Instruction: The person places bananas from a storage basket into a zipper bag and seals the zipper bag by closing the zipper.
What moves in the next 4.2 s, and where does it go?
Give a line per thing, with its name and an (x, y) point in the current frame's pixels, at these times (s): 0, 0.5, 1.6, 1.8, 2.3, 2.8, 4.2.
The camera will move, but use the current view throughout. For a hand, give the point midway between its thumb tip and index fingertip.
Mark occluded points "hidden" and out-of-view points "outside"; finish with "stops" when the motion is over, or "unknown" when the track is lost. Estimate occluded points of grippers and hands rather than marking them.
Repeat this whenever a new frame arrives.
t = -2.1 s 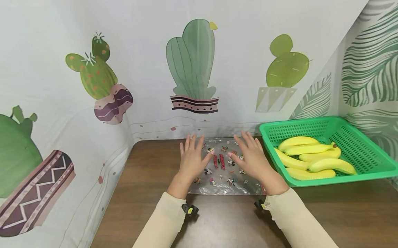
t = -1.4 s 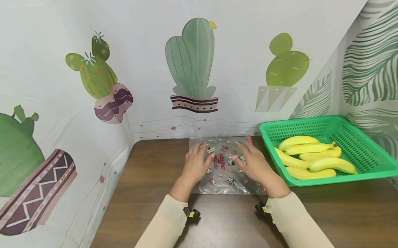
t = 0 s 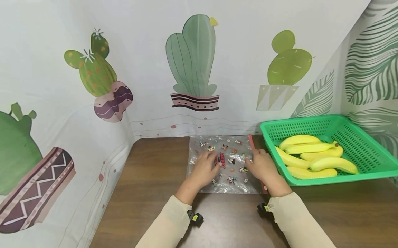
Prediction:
clear printed zipper bag with red zipper: (226, 164) (226, 164) (217, 164) (213, 165) (207, 166) (203, 166) (200, 166)
left hand: (221, 159) (223, 161) (228, 163) (229, 162) (229, 160) (227, 162) (224, 160)
right hand: (252, 153) (252, 154) (249, 149) (246, 149) (239, 151) (233, 154) (230, 156)

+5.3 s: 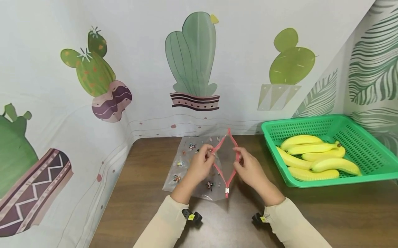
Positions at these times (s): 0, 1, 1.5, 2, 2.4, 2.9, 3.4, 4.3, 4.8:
left hand: (216, 153) (214, 148) (210, 148) (208, 149) (205, 148) (208, 148) (211, 147) stops
right hand: (237, 156) (238, 155) (240, 155) (241, 154) (242, 154) (241, 152) (238, 150) (248, 148) (261, 148)

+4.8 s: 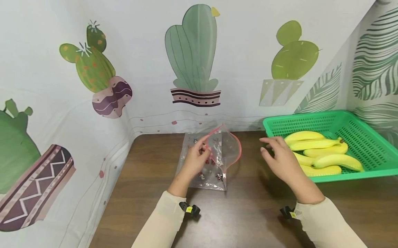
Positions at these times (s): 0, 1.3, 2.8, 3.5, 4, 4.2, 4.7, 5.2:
yellow banana: (338, 161) (338, 161) (337, 161) (335, 160) (333, 158) (332, 157) (330, 155) (329, 153)
right hand: (262, 144) (296, 148) (322, 155) (326, 157) unknown

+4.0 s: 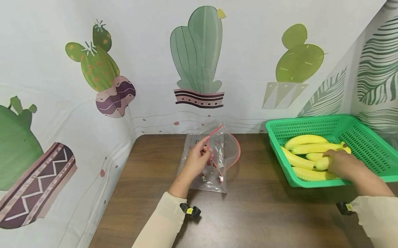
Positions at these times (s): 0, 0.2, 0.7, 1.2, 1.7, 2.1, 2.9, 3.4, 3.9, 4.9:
yellow banana: (337, 162) (336, 161) (333, 159) (332, 157) (332, 153) (330, 150) (331, 141) (330, 137) (328, 134) (317, 132)

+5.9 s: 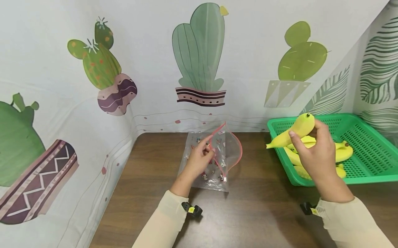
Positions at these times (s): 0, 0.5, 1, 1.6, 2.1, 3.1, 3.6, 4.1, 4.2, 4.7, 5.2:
yellow banana: (294, 134) (280, 133) (270, 136) (256, 140) (242, 147) (235, 154) (233, 159) (231, 161) (231, 161) (229, 157) (228, 157)
left hand: (215, 143) (216, 143) (217, 144) (216, 144) (218, 145) (221, 147) (223, 150) (222, 148) (222, 147) stops
right hand: (302, 128) (289, 130) (278, 132) (264, 138) (251, 141) (237, 145) (236, 146) (235, 148) (234, 148) (233, 153) (235, 154)

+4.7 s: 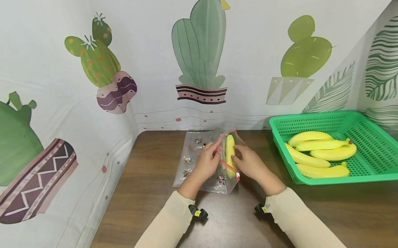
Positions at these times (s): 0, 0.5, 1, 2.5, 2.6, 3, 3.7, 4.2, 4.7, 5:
right hand: (234, 151) (236, 153) (243, 149) (271, 136) (273, 136) (283, 135) (294, 141) (295, 148) (298, 154) (299, 156)

